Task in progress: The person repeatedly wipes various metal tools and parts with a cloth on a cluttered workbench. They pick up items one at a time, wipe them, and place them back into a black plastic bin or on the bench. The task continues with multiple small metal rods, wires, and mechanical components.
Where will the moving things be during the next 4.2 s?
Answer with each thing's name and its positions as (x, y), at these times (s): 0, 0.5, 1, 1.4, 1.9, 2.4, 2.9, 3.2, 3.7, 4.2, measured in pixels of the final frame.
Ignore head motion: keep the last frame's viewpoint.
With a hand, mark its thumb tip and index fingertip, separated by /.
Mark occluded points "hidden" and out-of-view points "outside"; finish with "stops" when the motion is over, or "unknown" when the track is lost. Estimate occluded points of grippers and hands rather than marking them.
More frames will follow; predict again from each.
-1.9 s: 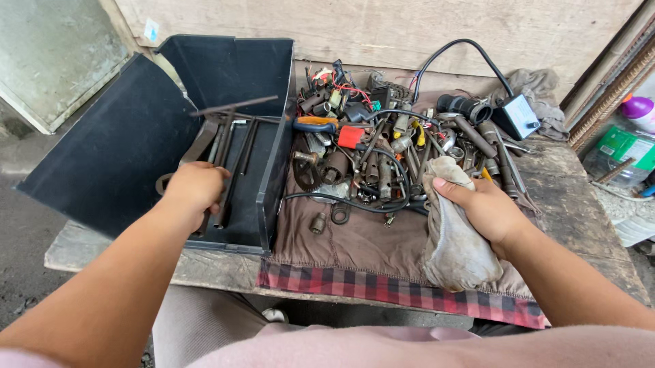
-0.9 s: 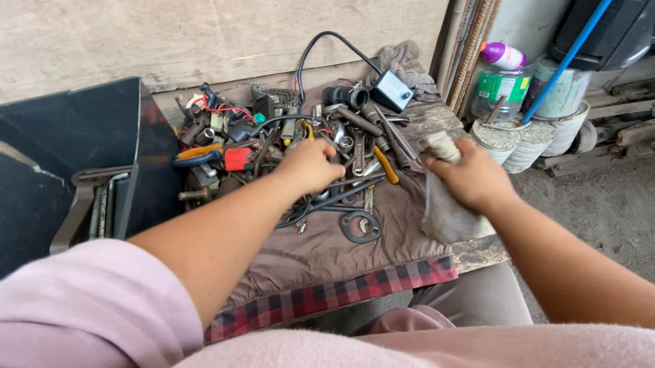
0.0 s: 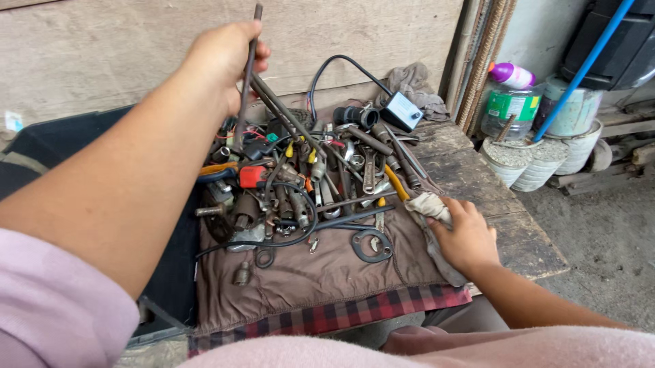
dirty grey rag: (435, 220) (480, 188) (494, 137) (371, 206) (379, 195) (334, 216) (336, 196) (362, 230) (358, 216) (390, 183)
T-handle socket wrench: (287, 114) (300, 101) (315, 86) (323, 142) (338, 210) (336, 213) (334, 216) (346, 208) (357, 195) (357, 152)
right hand: (432, 222)/(445, 199) (480, 166)/(496, 151) (500, 109)/(504, 95) (358, 187)/(348, 158) (378, 168)/(374, 152) (349, 200)/(349, 186) (338, 204)/(333, 184) (373, 223)/(367, 199) (353, 211)/(343, 183) (389, 167)/(380, 137)

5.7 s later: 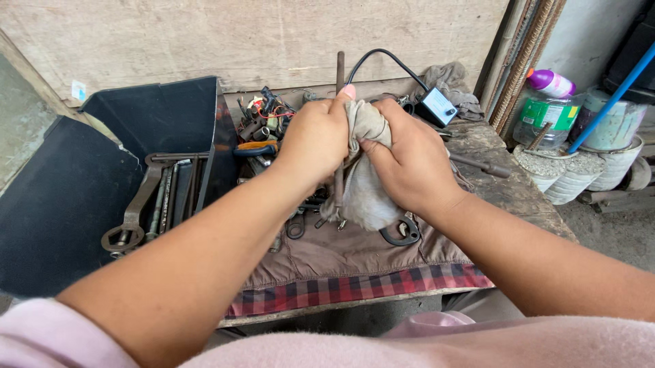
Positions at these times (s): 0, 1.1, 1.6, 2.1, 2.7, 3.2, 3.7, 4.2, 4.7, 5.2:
dirty grey rag: (363, 169) (505, 114) (555, 116) (445, 205) (465, 189) (379, 138) (363, 133) (465, 123) (471, 79) (483, 79)
T-handle socket wrench: (414, 148) (363, 79) (359, 73) (343, 96) (330, 118) (403, 121) (392, 122) (396, 147) (365, 126) (366, 132)
left hand: (348, 91)/(350, 135) (239, 59)/(255, 101) (229, 65)/(246, 107) (219, 82)/(238, 123) (218, 99)/(239, 138) (327, 130)/(351, 160) (324, 141)/(350, 165) (313, 150)/(337, 180) (261, 133)/(274, 160) (265, 119)/(278, 145)
right hand: (368, 144)/(376, 125) (543, 73)/(504, 68) (557, 69)/(507, 73) (470, 164)/(460, 170) (464, 178)/(461, 172) (392, 118)/(372, 114) (383, 115)/(360, 114) (480, 109)/(473, 99) (463, 113)/(465, 80) (460, 108)/(470, 85)

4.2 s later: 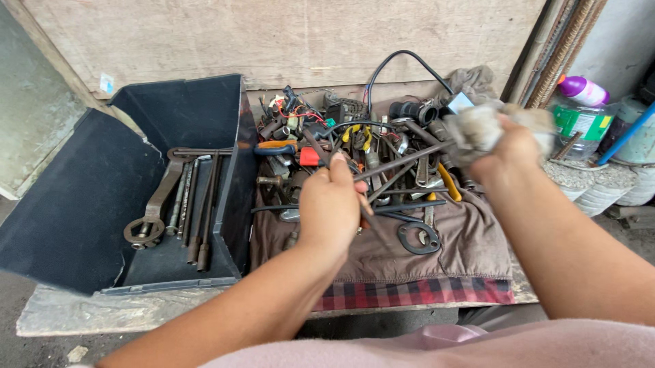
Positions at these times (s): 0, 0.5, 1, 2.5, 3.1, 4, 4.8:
dirty grey rag: (491, 133) (504, 89) (517, 90) (433, 206) (558, 120) (429, 121) (511, 143)
T-handle socket wrench: (420, 154) (390, 132) (390, 138) (386, 118) (356, 175) (389, 185) (385, 189)
left hand: (337, 154)/(359, 185) (285, 134)/(296, 162) (289, 121)/(300, 147) (367, 101)/(364, 105) (367, 160)/(383, 161) (397, 179)/(409, 187) (387, 188)/(400, 189)
right hand: (508, 120)/(501, 108) (493, 123)/(498, 89) (491, 118)/(503, 95) (428, 185)/(407, 188) (549, 101)/(530, 98) (426, 114)/(439, 115) (513, 120)/(501, 121)

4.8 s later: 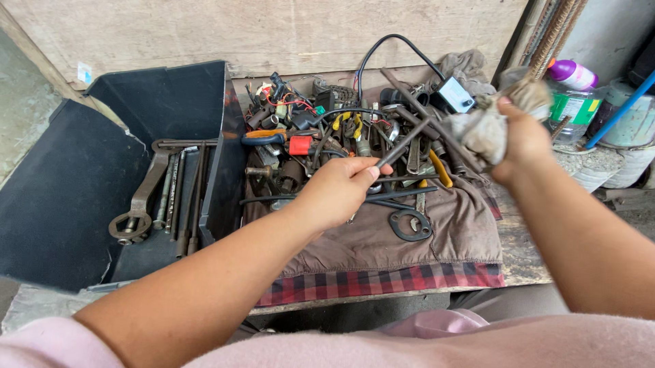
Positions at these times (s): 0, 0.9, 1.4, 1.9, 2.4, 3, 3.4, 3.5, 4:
dirty grey rag: (496, 123) (420, 134) (423, 135) (398, 137) (482, 135) (411, 128) (419, 154) (420, 152) (472, 154)
T-handle socket wrench: (370, 174) (353, 185) (352, 187) (359, 188) (348, 165) (347, 188) (334, 169) (336, 169) (255, 121)
left hand: (373, 173)/(386, 174) (365, 186)/(381, 188) (362, 192)/(377, 191) (373, 189)/(375, 189) (354, 166)/(368, 171) (364, 184)/(371, 186) (348, 164)/(352, 170) (348, 161)/(353, 169) (269, 81)/(285, 88)
right hand: (498, 99)/(486, 100) (418, 135)/(407, 113) (409, 134)/(401, 126) (399, 145)/(412, 134) (460, 129)/(455, 120) (388, 102)/(395, 106) (388, 120)/(396, 115) (392, 112)/(398, 110) (482, 117)/(460, 122)

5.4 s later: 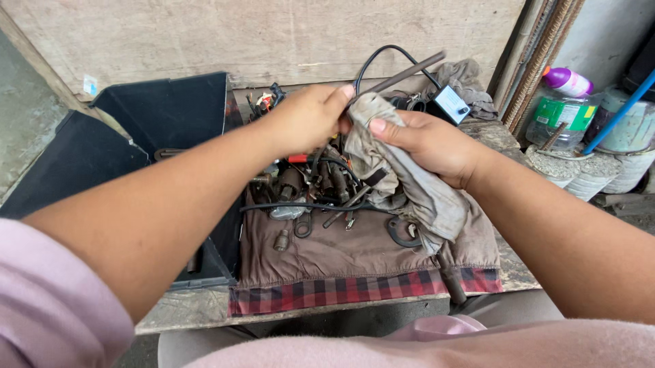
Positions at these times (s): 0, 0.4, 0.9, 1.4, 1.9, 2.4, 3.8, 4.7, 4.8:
dirty grey rag: (407, 172) (408, 174) (372, 138) (399, 162) (389, 143) (483, 194) (383, 205) (353, 225) (362, 225)
T-handle socket wrench: (401, 194) (410, 182) (403, 168) (383, 146) (363, 120) (334, 95) (299, 72) (193, 202) (198, 209)
left hand: (353, 88)/(344, 115) (352, 96)/(351, 127) (345, 100)/(340, 136) (304, 93)/(308, 129) (293, 61)/(290, 99) (235, 46)/(238, 90) (311, 89)/(314, 91) (188, 207)/(185, 195) (188, 198)/(184, 183)
right hand: (371, 125)/(360, 135) (360, 127)/(356, 138) (352, 130)/(361, 116) (386, 166)/(401, 154) (373, 148)/(390, 131) (497, 148)/(472, 157) (361, 134)/(341, 158) (325, 182)/(326, 200) (334, 181)/(334, 200)

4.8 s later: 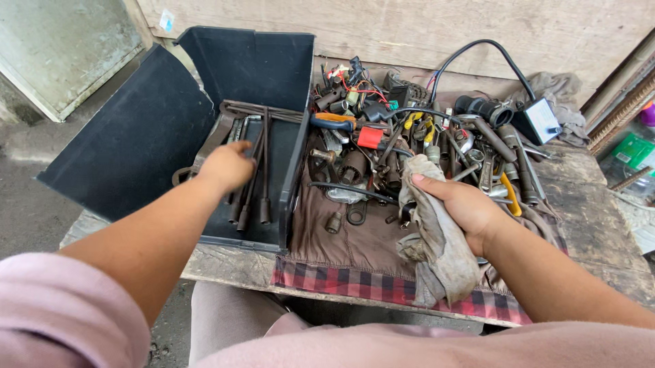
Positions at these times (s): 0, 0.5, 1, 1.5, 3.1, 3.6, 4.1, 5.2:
dirty grey rag: (436, 233) (576, 230) (581, 248) (585, 247) (549, 186) (489, 258) (525, 258) (496, 235)
T-handle socket wrench: hidden hidden (466, 172) (467, 106) hidden (465, 158) (400, 189) (452, 217)
long steel rod: (466, 203) (466, 203) (460, 191) (456, 182) (459, 243) (459, 243) (459, 243) hidden
left hand: (253, 159)/(250, 143) (416, 111)/(417, 108) (467, 195)/(464, 187) (485, 83)/(471, 93) unknown
right hand: (416, 179)/(409, 198) (554, 188)/(575, 190) (548, 243)/(573, 221) (557, 242)/(578, 224) (527, 154)/(532, 136) (458, 207)/(444, 199) (544, 199)/(519, 209) (471, 194)/(492, 176)

